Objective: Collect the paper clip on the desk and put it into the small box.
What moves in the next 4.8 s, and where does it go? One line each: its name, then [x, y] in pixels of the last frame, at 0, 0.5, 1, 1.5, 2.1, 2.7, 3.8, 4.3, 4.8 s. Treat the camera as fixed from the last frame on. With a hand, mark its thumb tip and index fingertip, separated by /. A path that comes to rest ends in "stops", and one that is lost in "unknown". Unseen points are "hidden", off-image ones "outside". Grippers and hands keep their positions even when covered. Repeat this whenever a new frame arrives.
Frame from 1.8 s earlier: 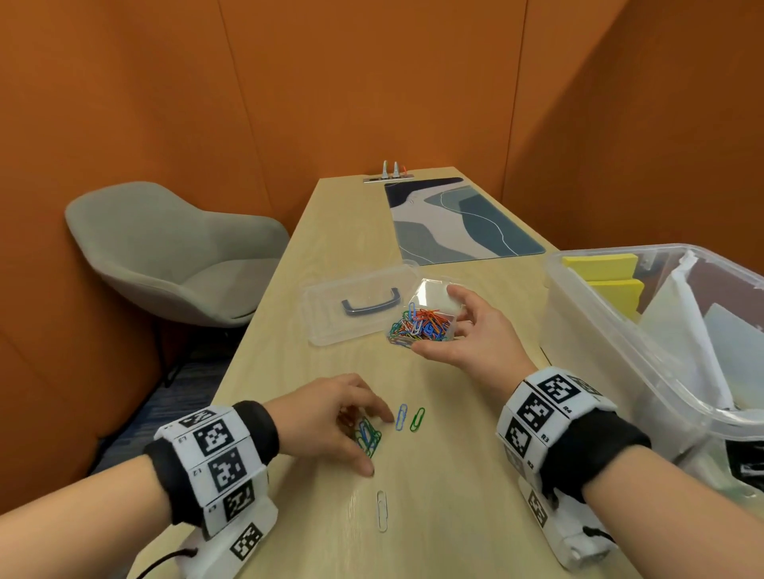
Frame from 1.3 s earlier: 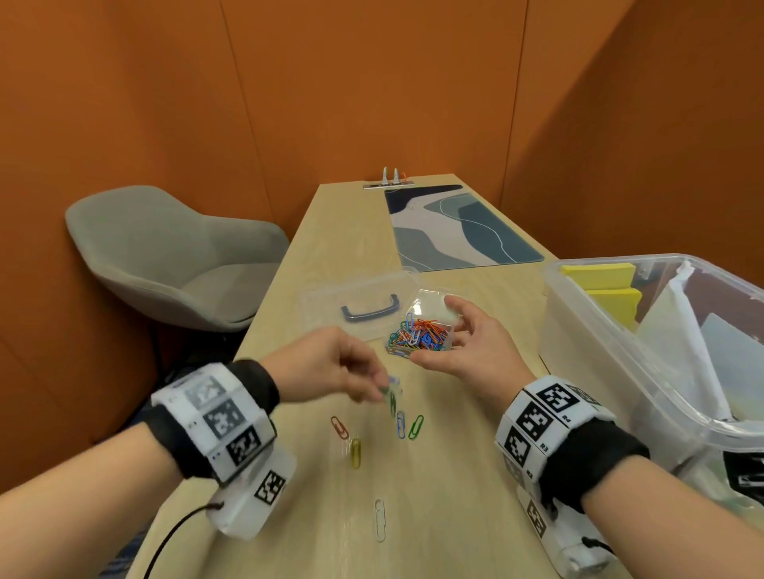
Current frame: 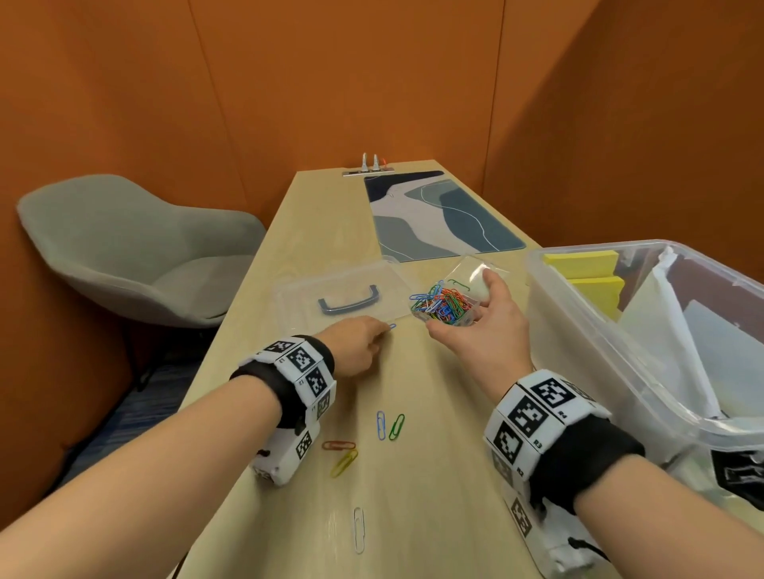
small clear paper clip box: [454, 295] [442, 297] [417, 306] [399, 325] [392, 325] [396, 324] [395, 324] stops
green paper clip: [396, 426] [396, 428] [355, 444] [357, 447] [357, 447] [357, 447] [357, 447] [357, 447] [326, 507]
blue paper clip: [381, 425] [381, 426] [334, 448] [339, 434] hidden hidden hidden hidden hidden
blue paper clip: [389, 327] [385, 417] [334, 440] hidden hidden hidden hidden hidden hidden
white paper clip: [358, 530] [358, 530] [358, 530] [358, 530] [358, 530] [358, 530] [362, 473] hidden hidden
left hand: [373, 343]/[389, 330] [404, 451]/[416, 429] [340, 483]/[357, 432] [334, 444]/[349, 437] [381, 308]/[386, 299] [368, 423]/[361, 424] [352, 477]/[371, 476] [393, 311]/[396, 300] [340, 518]/[343, 500]
right hand: [419, 322]/[479, 267] [411, 329]/[465, 269] [392, 342]/[435, 275] [388, 362]/[417, 292] [387, 363]/[409, 293] [383, 359]/[413, 290] [387, 360]/[413, 291] [383, 368]/[403, 296] [383, 365]/[408, 293]

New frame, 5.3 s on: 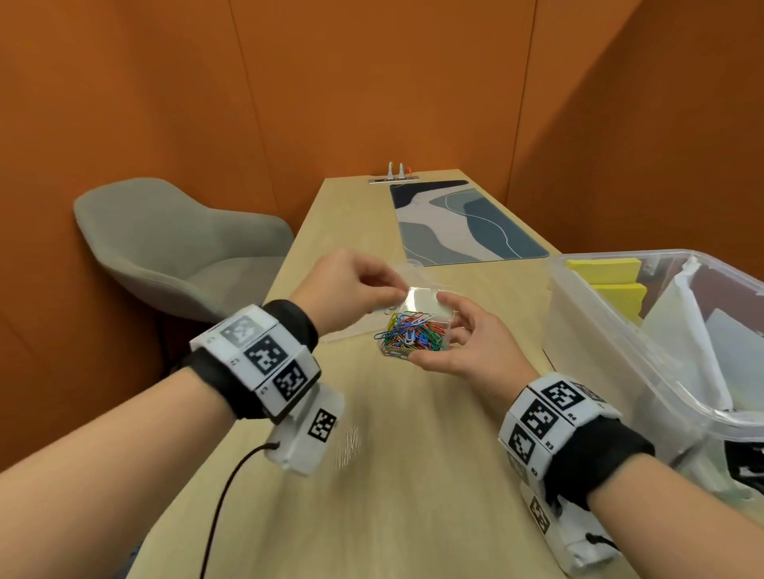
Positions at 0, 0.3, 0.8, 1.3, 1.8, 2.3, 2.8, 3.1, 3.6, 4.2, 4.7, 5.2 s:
small clear paper clip box: [417, 325] [416, 324] [419, 323] [420, 322] [418, 323] [415, 323] [417, 327] [421, 327] [430, 326] [432, 336] [430, 331] [420, 330]
left hand: [404, 293]/[409, 291] [395, 288]/[414, 314] [411, 277]/[420, 300] [419, 297]/[427, 312] [423, 284]/[439, 312] [441, 319]/[437, 286] [421, 287]/[415, 298] [427, 287]/[430, 312] [398, 267]/[432, 298] [450, 329]/[445, 312] [445, 338]/[450, 306] [426, 298]/[437, 305]
right hand: [410, 358]/[434, 294] [408, 354]/[434, 291] [404, 352]/[434, 290] [407, 354]/[434, 290] [404, 358]/[432, 288] [398, 372]/[428, 284] [405, 336]/[442, 278] [426, 311]/[421, 302] [463, 283]/[420, 317] [453, 303]/[439, 302] [454, 300]/[439, 289] [448, 315]/[430, 298]

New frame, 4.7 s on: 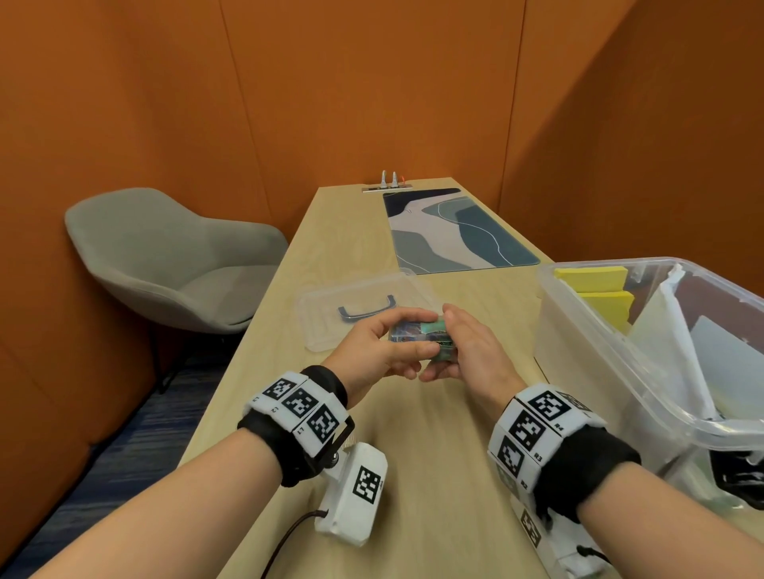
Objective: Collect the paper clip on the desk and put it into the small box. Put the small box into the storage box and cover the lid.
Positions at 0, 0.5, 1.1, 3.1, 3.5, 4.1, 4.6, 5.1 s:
small clear paper clip box: [423, 339] [413, 338] [412, 347] [573, 349] [573, 349] hidden hidden hidden
clear lid with dark handle: [364, 308] [364, 308] [364, 308] hidden hidden hidden outside outside
large clear storage box: [657, 369] [657, 369] [657, 369] [657, 369] [657, 369] [657, 369] [657, 369] [639, 414]
left hand: [435, 349]/[440, 316] [415, 308]/[428, 315] [413, 329]/[410, 321] unknown
right hand: [444, 309]/[430, 299] [438, 325]/[421, 307] [426, 340]/[421, 315] unknown

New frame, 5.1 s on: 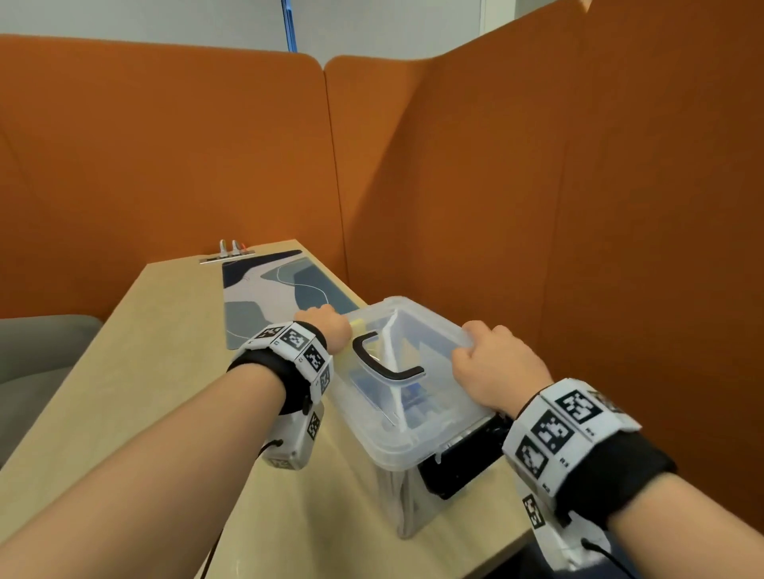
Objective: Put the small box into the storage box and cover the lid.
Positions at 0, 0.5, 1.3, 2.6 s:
clear lid with dark handle: [406, 374] [291, 361] [232, 370] [217, 376]
large clear storage box: [418, 436] [296, 423] [245, 434] [237, 440]
left hand: [334, 319]/[327, 323] [207, 357]/[179, 374] [190, 367]/[143, 395] [176, 374]/[116, 387]
right hand: [464, 344]/[468, 338] [341, 349]/[378, 367] [257, 351]/[311, 343] [250, 345]/[305, 349]

